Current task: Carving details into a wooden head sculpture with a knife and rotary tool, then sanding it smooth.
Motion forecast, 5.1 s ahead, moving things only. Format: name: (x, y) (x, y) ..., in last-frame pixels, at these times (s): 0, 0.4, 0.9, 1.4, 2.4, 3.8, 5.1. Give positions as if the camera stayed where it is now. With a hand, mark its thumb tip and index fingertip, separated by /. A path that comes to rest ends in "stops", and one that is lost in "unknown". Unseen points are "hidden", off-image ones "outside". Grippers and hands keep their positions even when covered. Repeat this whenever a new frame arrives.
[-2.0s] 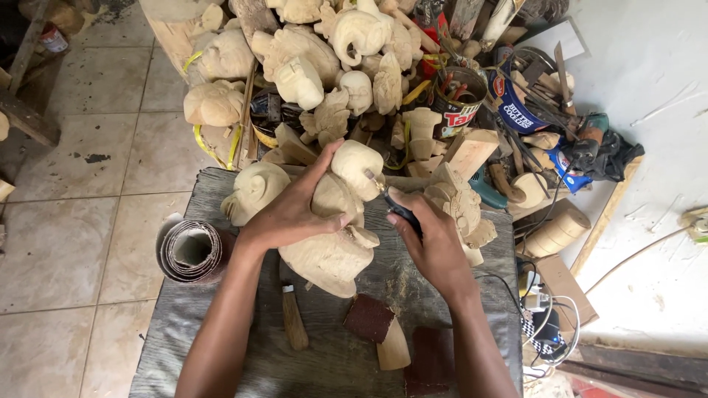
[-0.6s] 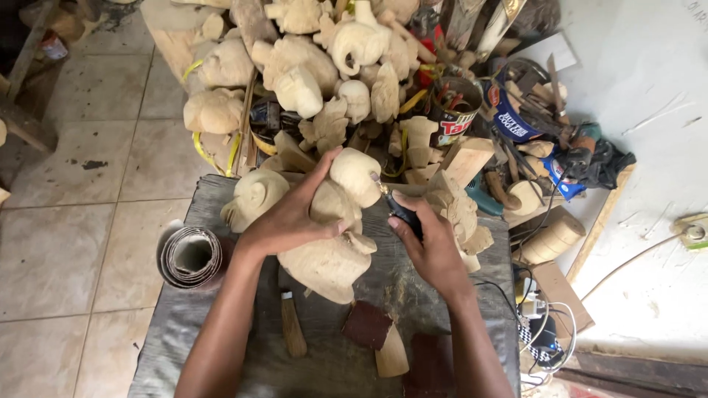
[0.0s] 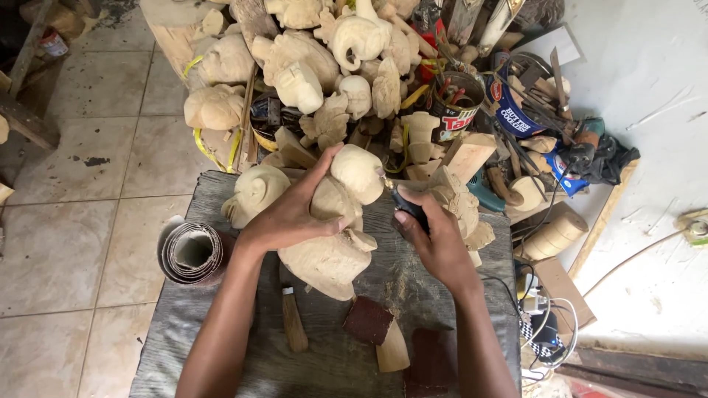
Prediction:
right hand: (398, 218)/(397, 200) (395, 219)/(394, 199) (388, 221)/(385, 202) (397, 224)/(405, 196) (398, 216)/(397, 196) (403, 204)/(396, 180) (407, 207)/(401, 185)

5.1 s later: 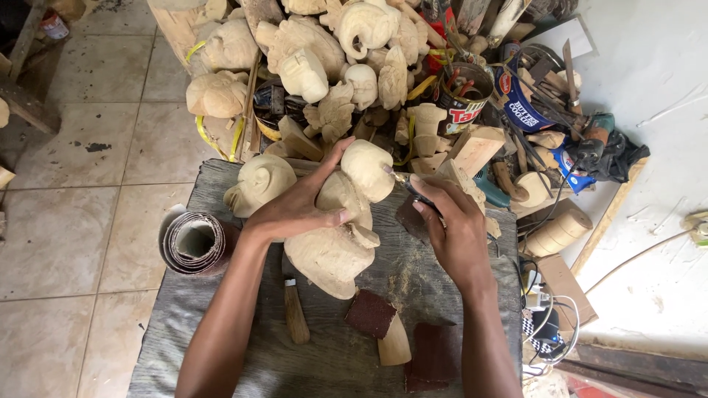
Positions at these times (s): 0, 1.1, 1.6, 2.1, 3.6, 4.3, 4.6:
black handheld rotary tool: (421, 198) (420, 198) (421, 198) (417, 199) (405, 203) stops
left hand: (349, 217)/(351, 135) (345, 218)/(351, 134) (345, 218)/(352, 138) (350, 219)/(351, 135) (354, 203)/(344, 125) stops
right hand: (415, 200)/(410, 178) (415, 203)/(407, 181) (413, 202)/(406, 176) (414, 204)/(405, 179) (401, 210)/(392, 187) stops

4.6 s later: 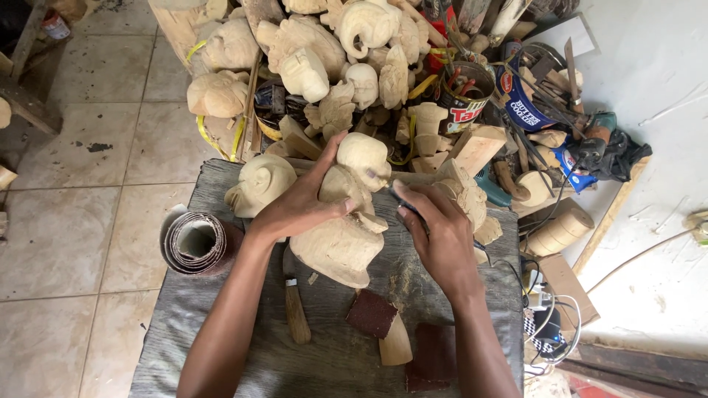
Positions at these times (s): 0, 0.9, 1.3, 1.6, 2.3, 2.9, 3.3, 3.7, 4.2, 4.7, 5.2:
black handheld rotary tool: (405, 203) (412, 201) (412, 205) (412, 203) (405, 202) (407, 202) (408, 202) (413, 200) (413, 205) (423, 201) (410, 212)
right hand: (401, 209)/(392, 185) (407, 208)/(400, 182) (407, 214)/(399, 188) (406, 214)/(399, 189) (402, 210)/(394, 185) (404, 210)/(395, 182) (403, 208)/(395, 183) (409, 208)/(402, 181) (408, 211)/(400, 190) (412, 206)/(409, 181) (400, 218)/(392, 195)

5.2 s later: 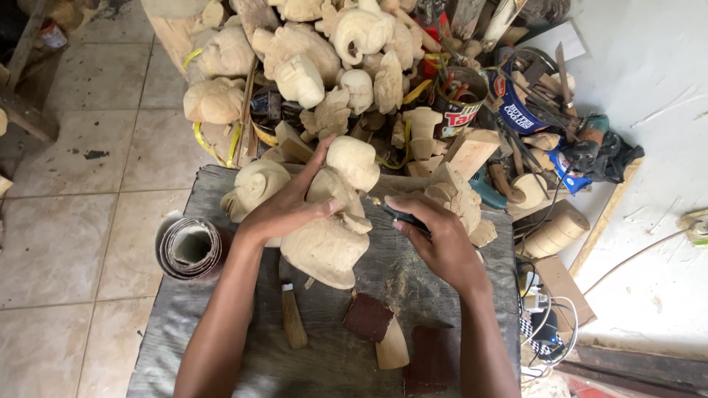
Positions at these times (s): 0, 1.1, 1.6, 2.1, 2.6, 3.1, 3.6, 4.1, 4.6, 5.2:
black handheld rotary tool: (404, 216) (405, 214) (414, 207) (409, 211) (410, 210) (415, 207) (421, 203) (417, 208) stops
left hand: (342, 202)/(331, 130) (340, 204)/(330, 131) (343, 208)/(334, 133) (344, 208)/(333, 132) (345, 207)/(337, 129) (348, 217)/(342, 135) (350, 220)/(346, 138) (348, 216)/(344, 137) (342, 210)/(335, 134) (339, 206)/(336, 132)
right hand: (394, 221)/(386, 199) (400, 222)/(391, 201) (405, 213)/(399, 192) (401, 221)/(393, 197) (401, 220)/(394, 195) (405, 213)/(400, 191) (411, 205)/(406, 183) (408, 220)/(400, 197) stops

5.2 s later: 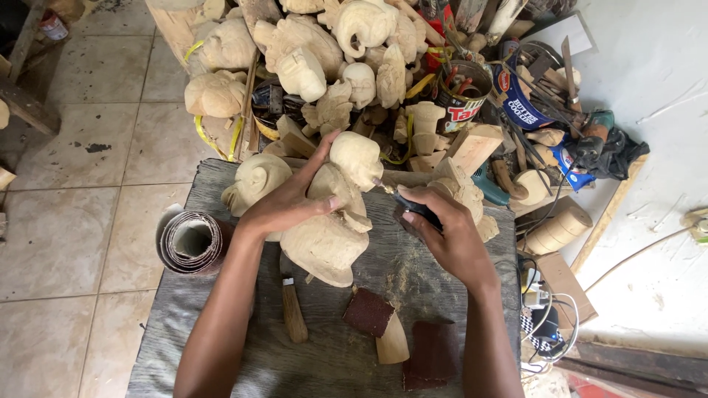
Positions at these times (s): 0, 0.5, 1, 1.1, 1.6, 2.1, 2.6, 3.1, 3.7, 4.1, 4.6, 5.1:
left hand: (340, 202)/(337, 127) (349, 211)/(345, 129) stops
right hand: (407, 218)/(399, 198) (411, 214)/(406, 193) (409, 219)/(398, 193) (409, 213)/(399, 189) (408, 214)/(404, 187) (408, 219)/(399, 193) (412, 213)/(404, 186) (404, 222)/(399, 196) (400, 212)/(392, 185) stops

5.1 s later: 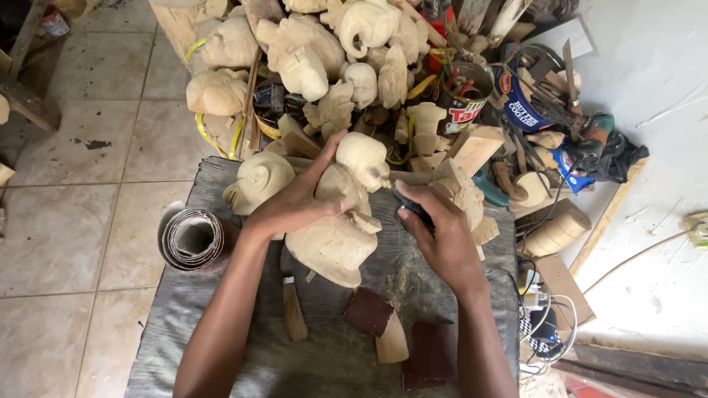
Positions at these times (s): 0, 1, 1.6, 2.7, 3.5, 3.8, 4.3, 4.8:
right hand: (401, 210)/(395, 183) (403, 217)/(396, 195) (399, 222)/(389, 198) (403, 217)/(394, 194) (400, 221)/(394, 199) (404, 216)/(396, 192) (406, 215)/(401, 192) (409, 213)/(403, 189)

